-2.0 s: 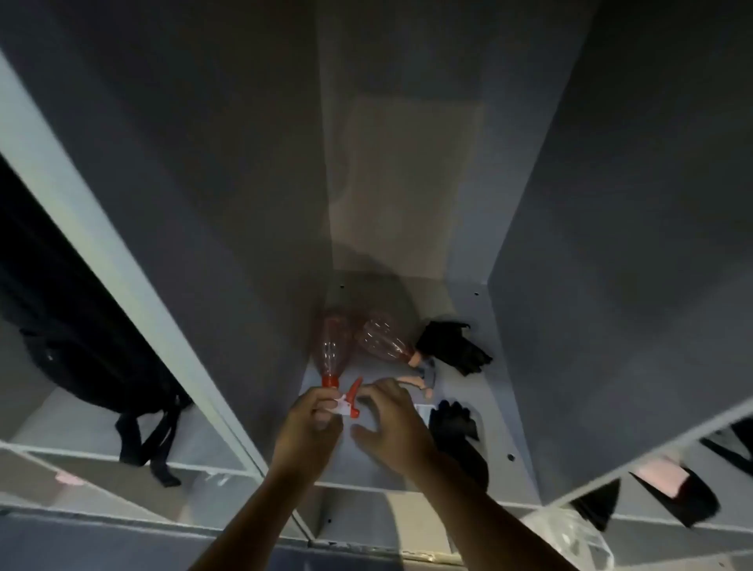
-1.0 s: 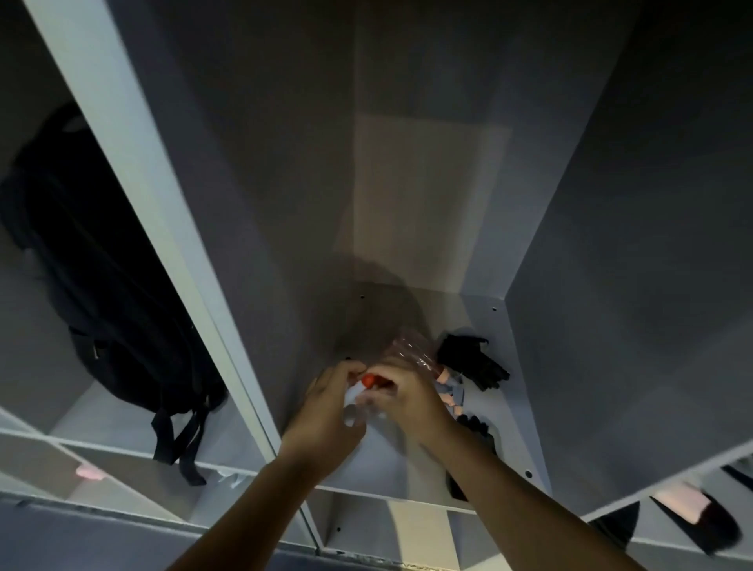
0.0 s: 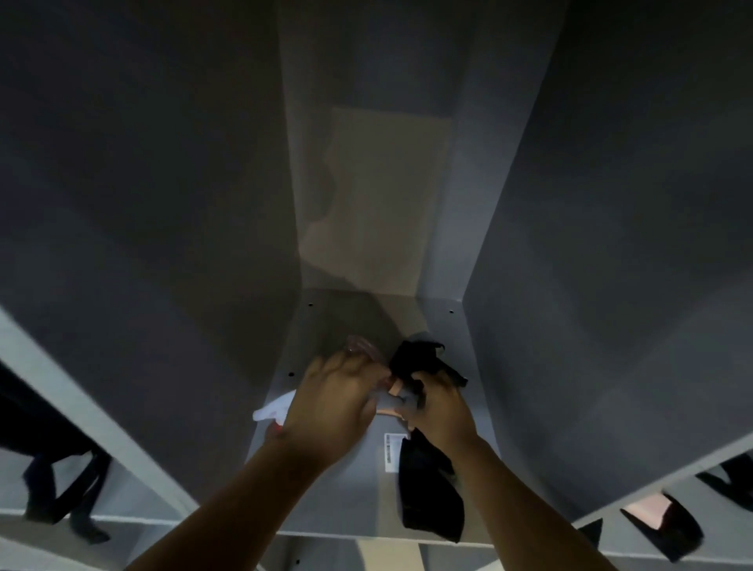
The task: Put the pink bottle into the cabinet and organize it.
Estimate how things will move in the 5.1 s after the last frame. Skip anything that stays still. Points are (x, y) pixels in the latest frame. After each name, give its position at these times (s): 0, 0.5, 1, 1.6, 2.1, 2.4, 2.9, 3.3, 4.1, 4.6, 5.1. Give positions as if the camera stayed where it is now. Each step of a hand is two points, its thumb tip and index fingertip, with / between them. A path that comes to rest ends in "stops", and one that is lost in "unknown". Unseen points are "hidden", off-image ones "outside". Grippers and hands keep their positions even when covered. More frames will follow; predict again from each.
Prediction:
pink spray bottle with grey trigger: (371, 356) (357, 355) (366, 389) (362, 461) (370, 452) (356, 460) stops
green spray bottle: hidden hidden hidden hidden hidden (638, 392) (638, 392) (638, 392) (647, 394) (699, 398) (706, 429)
left hand: (373, 399)/(390, 374) (374, 393)/(390, 371) (358, 400)/(373, 370) (357, 437)/(365, 399) (376, 463)/(380, 426) outside outside (741, 513)/outside (641, 460)/(646, 425) (703, 422)/(711, 407) (736, 424)/(751, 392)
right hand: (393, 409)/(412, 382) (382, 397)/(399, 404) (394, 390)/(398, 390) (367, 443)/(374, 436) (399, 487)/(419, 445) outside outside outside (653, 469)/(649, 446) (732, 420)/(724, 422) (733, 403)/(745, 407)

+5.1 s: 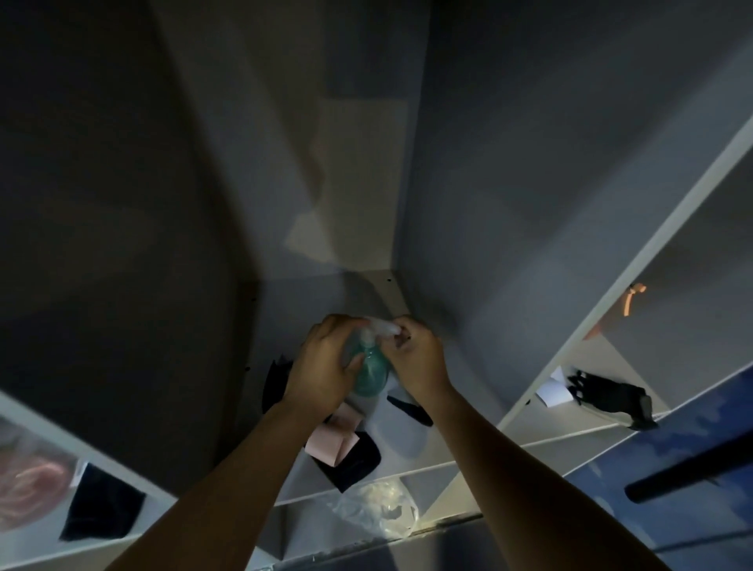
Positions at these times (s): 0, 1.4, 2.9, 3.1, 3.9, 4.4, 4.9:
pink spray bottle with grey trigger: (607, 320) (607, 320) (615, 335) (614, 335) (698, 394) outside outside
left hand: (358, 361)/(369, 329) (709, 376)/(700, 337) (632, 367)/(647, 357) (631, 367)/(648, 356) (701, 424)/(675, 378) outside outside
right hand: (382, 340)/(389, 341) (746, 373)/outside (640, 318)/(643, 313) (630, 314)/(637, 309) (715, 369)/(736, 355) outside outside

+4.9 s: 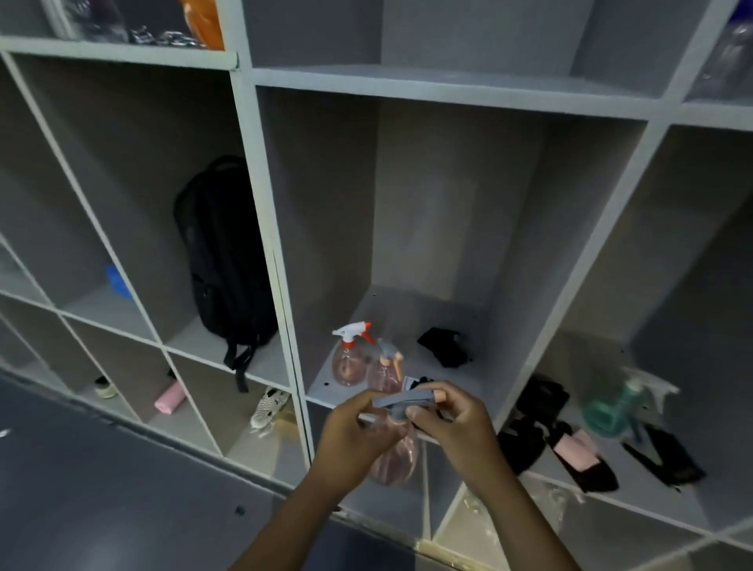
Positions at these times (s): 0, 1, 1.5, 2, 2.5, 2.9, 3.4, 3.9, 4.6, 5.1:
pink spray bottle with white and red trigger: (348, 359) (348, 359) (348, 359) (348, 359) (352, 365) (346, 365) (342, 363) (345, 340) (338, 350) (338, 350)
pink spray bottle with grey trigger: (385, 373) (383, 372) (381, 351) (375, 330) (375, 330) (375, 330) (375, 330) (375, 330) (384, 345) (386, 352)
pink spray bottle with grey trigger: (394, 447) (350, 376) (360, 383) (363, 379) (362, 372) (360, 374) (355, 371) (360, 367) (362, 370) (365, 377)
left hand: (403, 430)/(401, 406) (356, 361)/(352, 346) (362, 365)/(358, 354) (367, 374)/(360, 355) (354, 335)/(368, 315) (349, 338)/(362, 317) (333, 336)/(342, 314) (342, 345)/(353, 310) (372, 348)/(380, 313) (366, 366)/(382, 324)
right hand: (413, 413)/(410, 402) (396, 351)/(390, 347) (401, 329)/(389, 328) (383, 346)/(391, 324) (342, 361)/(376, 337) (342, 363)/(373, 330) (343, 355)/(363, 319) (352, 351)/(370, 317) (385, 336)/(388, 304) (381, 342)/(388, 325)

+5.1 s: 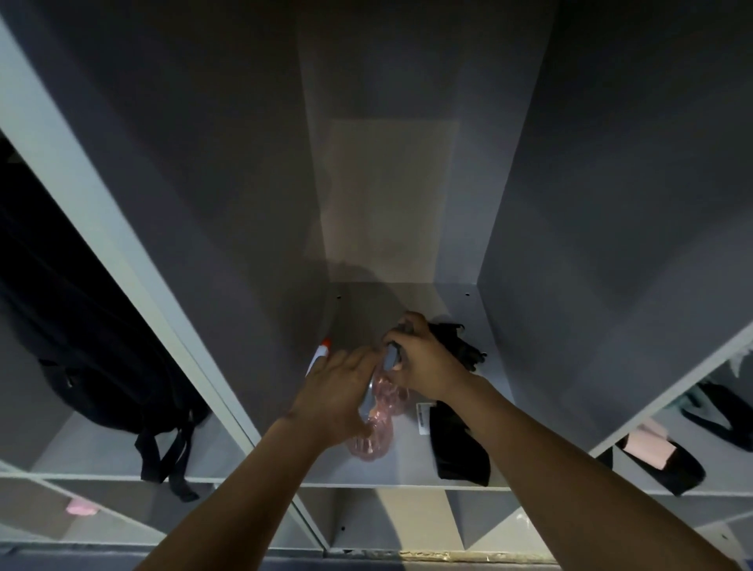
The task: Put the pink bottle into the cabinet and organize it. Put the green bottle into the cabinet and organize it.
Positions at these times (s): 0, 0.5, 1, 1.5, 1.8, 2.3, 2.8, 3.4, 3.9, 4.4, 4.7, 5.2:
pink spray bottle with grey trigger: (392, 386) (379, 369) (379, 363) stops
green spray bottle: (699, 397) (699, 397) (699, 397) (699, 397) (699, 397) (699, 397) (751, 386) outside (362, 384) (354, 281) (352, 315) (347, 351)
left hand: (377, 427)/(382, 355) (369, 414)/(375, 353) (378, 423)/(382, 350) outside/(687, 515) outside outside outside outside/(626, 563) (374, 318)/(360, 317) (345, 226)/(335, 227) (349, 275)/(340, 272) (338, 317)/(325, 302)
right hand: (384, 378)/(386, 350) (367, 356)/(365, 298) (387, 363)/(394, 309) outside outside (737, 350)/(747, 329) outside outside (380, 314)/(382, 295) (365, 232)/(371, 187) (360, 286)/(358, 235) (366, 344)/(361, 304)

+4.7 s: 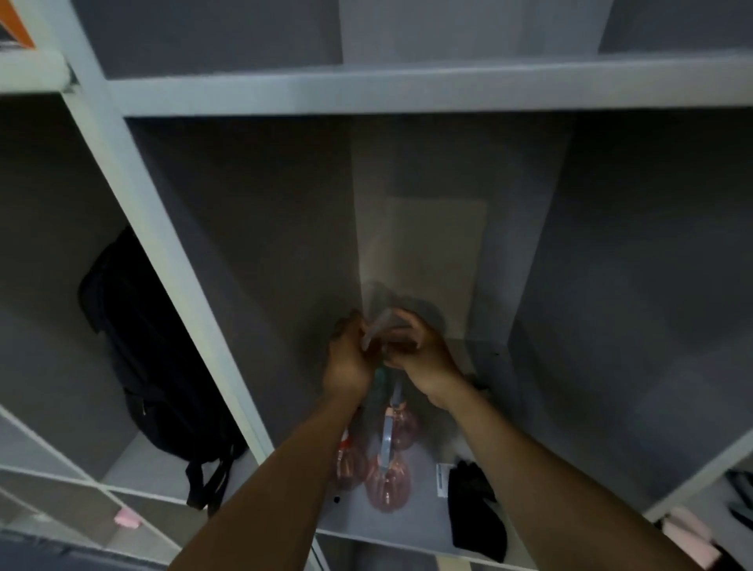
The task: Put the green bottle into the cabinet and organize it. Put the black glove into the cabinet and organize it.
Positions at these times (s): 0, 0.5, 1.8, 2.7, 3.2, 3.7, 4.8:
pink spray bottle with grey trigger: (387, 479) (387, 479) (389, 480) (393, 466) stops
green spray bottle: (378, 377) (372, 405) (362, 417) stops
left hand: (377, 342)/(369, 338) (367, 373)/(356, 357) (383, 462)/(386, 451) (396, 463)/(390, 428) (423, 520)/(423, 486) outside outside
right hand: (385, 353)/(386, 310) (389, 403)/(388, 364) (387, 461)/(389, 433) (409, 437)/(400, 422) (484, 541)/(490, 508) outside (507, 566)/(512, 534)

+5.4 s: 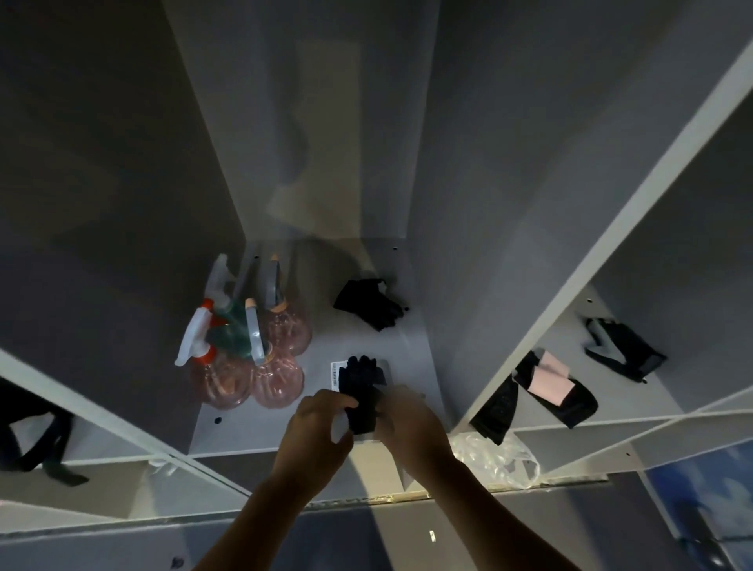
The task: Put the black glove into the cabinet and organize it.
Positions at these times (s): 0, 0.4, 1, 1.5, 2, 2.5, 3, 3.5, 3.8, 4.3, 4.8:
black fingerless glove: (361, 392) (367, 375) (355, 373) (328, 367) (312, 375) (337, 447) outside outside outside outside outside
black fingerless glove: (369, 303) (369, 303) (369, 303) (366, 301) (359, 314) (605, 514) hidden outside outside outside outside
left hand: (353, 430)/(356, 402) (361, 392)/(365, 372) (354, 366)/(357, 361) (321, 351)/(322, 352) (301, 363)/(302, 358) (339, 417)/(338, 403) outside outside outside outside outside
right hand: (379, 419)/(381, 418) (384, 377)/(389, 368) (389, 340)/(389, 328) (382, 314)/(395, 299) (374, 327)/(370, 320) (700, 502)/(711, 496) unknown

